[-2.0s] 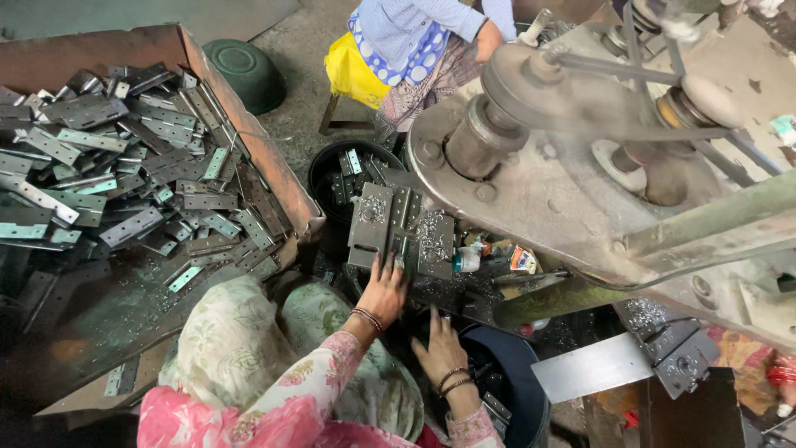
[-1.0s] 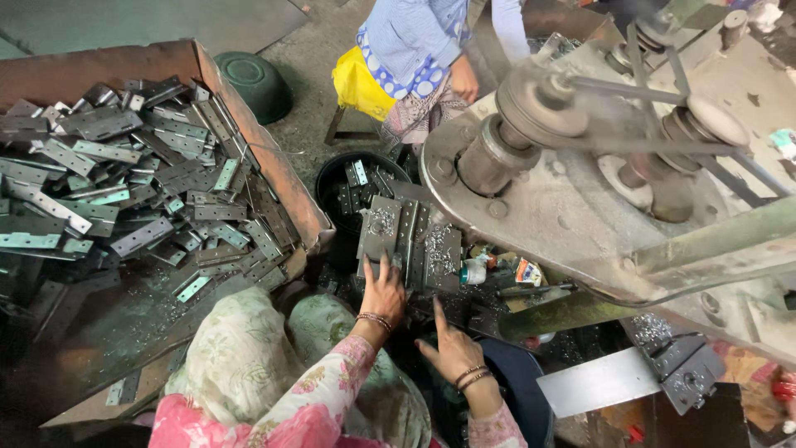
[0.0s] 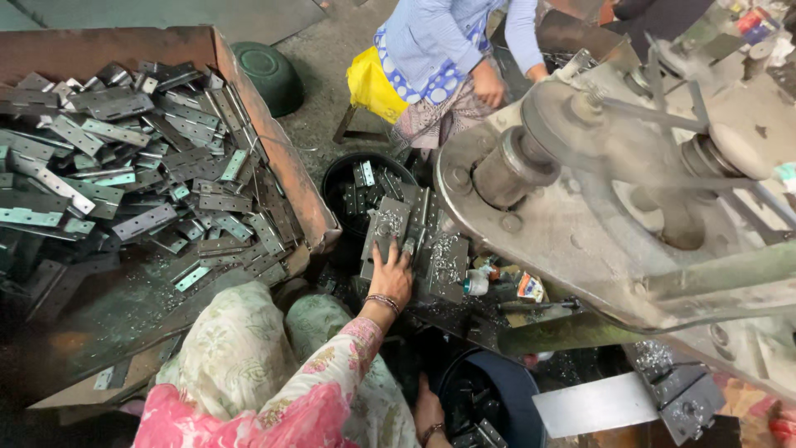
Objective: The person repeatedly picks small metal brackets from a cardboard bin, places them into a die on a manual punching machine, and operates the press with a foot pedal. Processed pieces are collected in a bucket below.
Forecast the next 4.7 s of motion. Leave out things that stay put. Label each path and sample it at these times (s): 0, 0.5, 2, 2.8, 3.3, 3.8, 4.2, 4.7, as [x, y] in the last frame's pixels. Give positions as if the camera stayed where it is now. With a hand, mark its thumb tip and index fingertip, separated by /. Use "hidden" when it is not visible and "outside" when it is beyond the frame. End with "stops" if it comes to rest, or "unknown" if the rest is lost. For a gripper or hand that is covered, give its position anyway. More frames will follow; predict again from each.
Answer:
dark green lever handle: [412, 378] [414, 382] [415, 347] [400, 358] [405, 345] [427, 380] [427, 380] [416, 370]
steel hinge bracket: [417, 246] [419, 238] [397, 262] [395, 266] [394, 280] [414, 289] [401, 280] [405, 268]
left hand: [409, 275]/[405, 262] [413, 264]/[409, 254] [390, 275]/[386, 268] [379, 282]/[385, 268] [384, 300]/[391, 282] [390, 289]/[399, 279] [384, 301]/[386, 273] [399, 298]/[393, 287]
right hand: [398, 392]/[420, 366] [405, 398]/[427, 366] [398, 365]/[418, 338] [397, 378]/[408, 350] [406, 360]/[410, 335] [426, 308]/[440, 294] [409, 308]/[404, 288] [406, 396]/[430, 354]

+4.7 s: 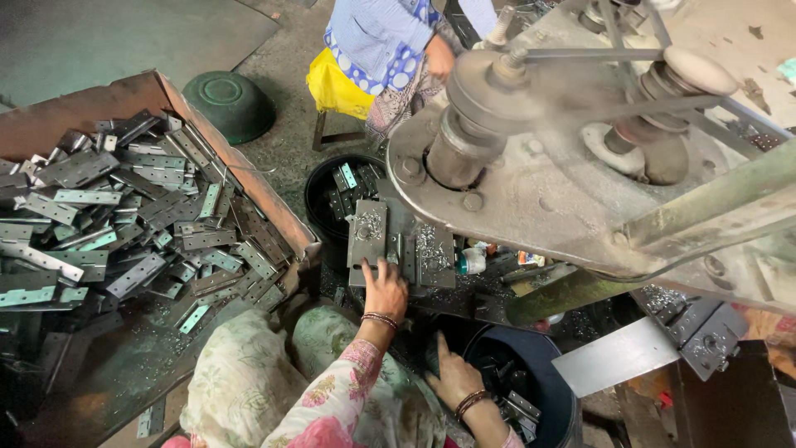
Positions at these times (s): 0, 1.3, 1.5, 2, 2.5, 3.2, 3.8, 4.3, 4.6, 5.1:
dark green lever handle: [432, 355] [428, 373] [433, 362] [442, 353] [437, 364] [447, 355] [432, 364] [457, 332] [469, 342] [480, 350]
steel hinge bracket: [403, 258] [397, 229] [397, 218] stops
left hand: [402, 288]/[396, 278] [403, 256]/[398, 252] [404, 239]/[400, 234] [408, 255]/[401, 241] [415, 256]/[409, 243] [414, 249]/[408, 242] [411, 249]/[408, 238] [260, 264]/[258, 255] [235, 288]/[215, 272] [224, 274]/[198, 264]
right hand: [429, 380]/[445, 335] [427, 389]/[441, 353] [437, 384]/[446, 355] [440, 370]/[450, 340] [437, 379]/[452, 345] [446, 371]/[455, 342] [430, 376]/[444, 343] [462, 352]/[474, 319] [471, 359]/[473, 320] [479, 367]/[485, 329]

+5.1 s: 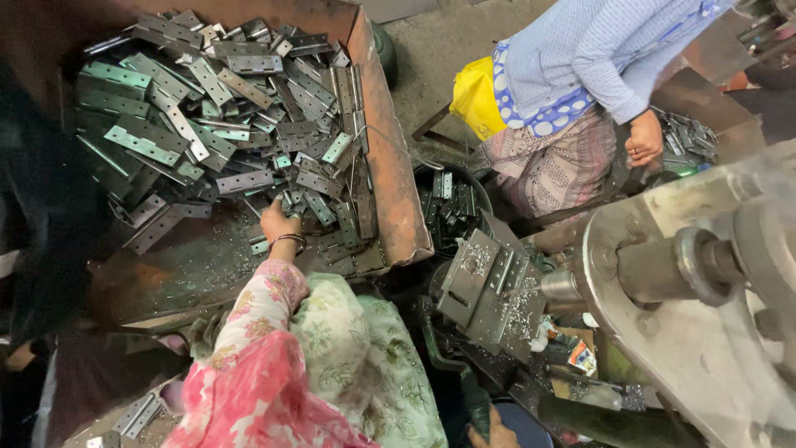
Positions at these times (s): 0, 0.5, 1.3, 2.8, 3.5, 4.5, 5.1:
dark green lever handle: [478, 406] [453, 374] [446, 382] [451, 392] [457, 388] [447, 397] [444, 391]
steel hinge bracket: [289, 204] [391, 219] [460, 285] [479, 271] [483, 263] [487, 253] [484, 253]
left hand: [297, 206]/[280, 184] [394, 231]/[391, 203] [448, 319]/[458, 297] [472, 299]/[474, 282] [467, 290]/[464, 277] [478, 273]/[473, 267] [471, 276]/[466, 269]
right hand: [465, 418]/[487, 386] [443, 393]/[463, 381] [432, 397]/[456, 376] [438, 407]/[462, 381] [443, 405]/[464, 381] [435, 413]/[460, 387] [431, 410]/[453, 387]

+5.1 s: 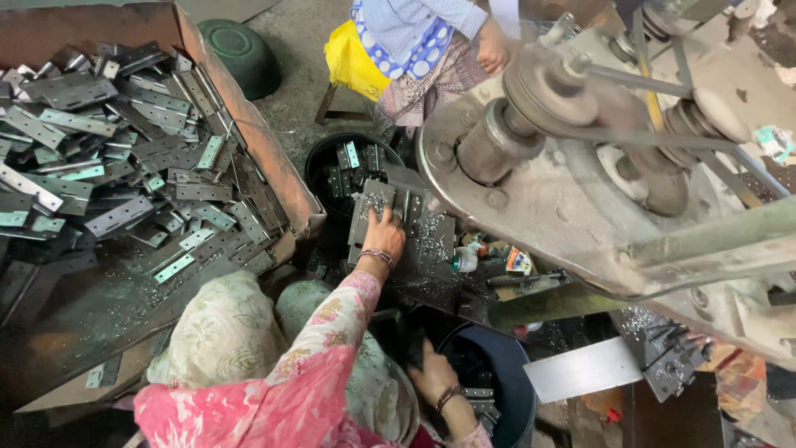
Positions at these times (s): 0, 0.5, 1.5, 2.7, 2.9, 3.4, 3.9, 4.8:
dark green lever handle: [414, 347] [411, 333] [421, 355] [407, 357] [417, 350] [415, 350] [416, 349] [447, 348]
steel hinge bracket: [405, 209] [404, 267] [404, 257] [399, 228] [403, 215] [403, 207] [404, 199] [404, 199]
left hand: [402, 235]/[397, 230] [380, 290]/[380, 276] [389, 278]/[384, 263] [397, 251]/[391, 247] [400, 241]/[394, 237] [402, 229]/[398, 225] [386, 236]/[385, 232] [258, 251]/[243, 231]
right hand: [411, 368]/[426, 340] [406, 350]/[421, 325] [401, 294]/[403, 271] [402, 370]/[418, 340] [412, 368]/[425, 342] [410, 372]/[424, 343] [411, 364]/[425, 331] [446, 371]/[457, 335]

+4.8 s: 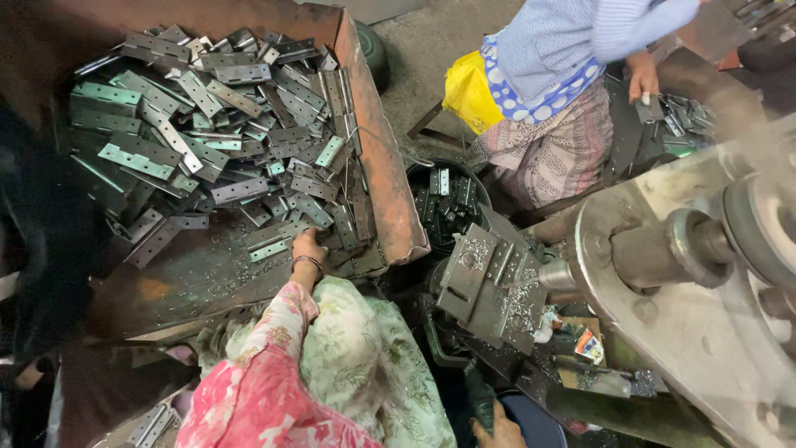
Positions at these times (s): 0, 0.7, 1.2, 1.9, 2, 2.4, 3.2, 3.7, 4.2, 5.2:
dark green lever handle: [480, 398] [458, 379] [449, 375] [447, 388] [439, 393] [450, 388] [431, 394] [449, 380] [458, 406] [432, 392]
steel hinge bracket: [302, 229] [433, 259] [460, 282] [470, 267] [472, 265] [478, 256] [483, 243] [461, 290] [477, 321] [470, 270]
left hand: [331, 243]/[324, 220] [435, 275]/[443, 250] [447, 315]/[451, 292] [455, 292]/[452, 280] [458, 289]/[454, 279] [465, 279]/[462, 267] [471, 265]/[469, 257] [434, 317]/[434, 305] [460, 309]/[463, 299] [464, 298]/[457, 283]
right hand: [472, 421]/[493, 387] [446, 394]/[466, 377] [438, 390]/[459, 374] [434, 407]/[455, 383] [430, 404]/[453, 380] [438, 407]/[456, 384] [415, 403]/[440, 385] [436, 392]/[456, 373] [481, 341]/[501, 326] [423, 396]/[447, 371]

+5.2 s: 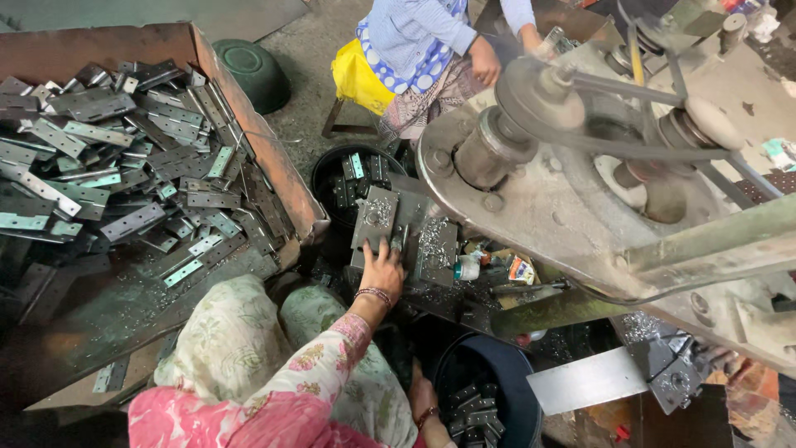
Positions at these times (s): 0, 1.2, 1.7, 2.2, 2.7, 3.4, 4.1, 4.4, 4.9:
dark green lever handle: [404, 370] [405, 371] [408, 371] [419, 361] [421, 359] [443, 365] [443, 372] [426, 358] [415, 353]
steel hinge bracket: [404, 245] [406, 225] [410, 217] [409, 200] hidden hidden hidden hidden hidden
steel hinge bracket: hidden hidden hidden hidden hidden hidden [212, 264] [200, 251] [401, 259]
left hand: [405, 272]/[396, 261] [400, 250]/[398, 242] [407, 236]/[403, 231] [406, 221]/[401, 212] [333, 199]/[331, 181] [228, 264]/[227, 243] [220, 269]/[205, 247] [213, 254]/[182, 238] [397, 292]/[402, 271]
right hand: [398, 377]/[415, 346] [393, 383]/[416, 353] [404, 385]/[423, 357] [413, 382]/[429, 352] [416, 381]/[431, 352] [436, 385]/[450, 353] [438, 393]/[451, 355] [423, 382]/[441, 351] [407, 374]/[424, 345]

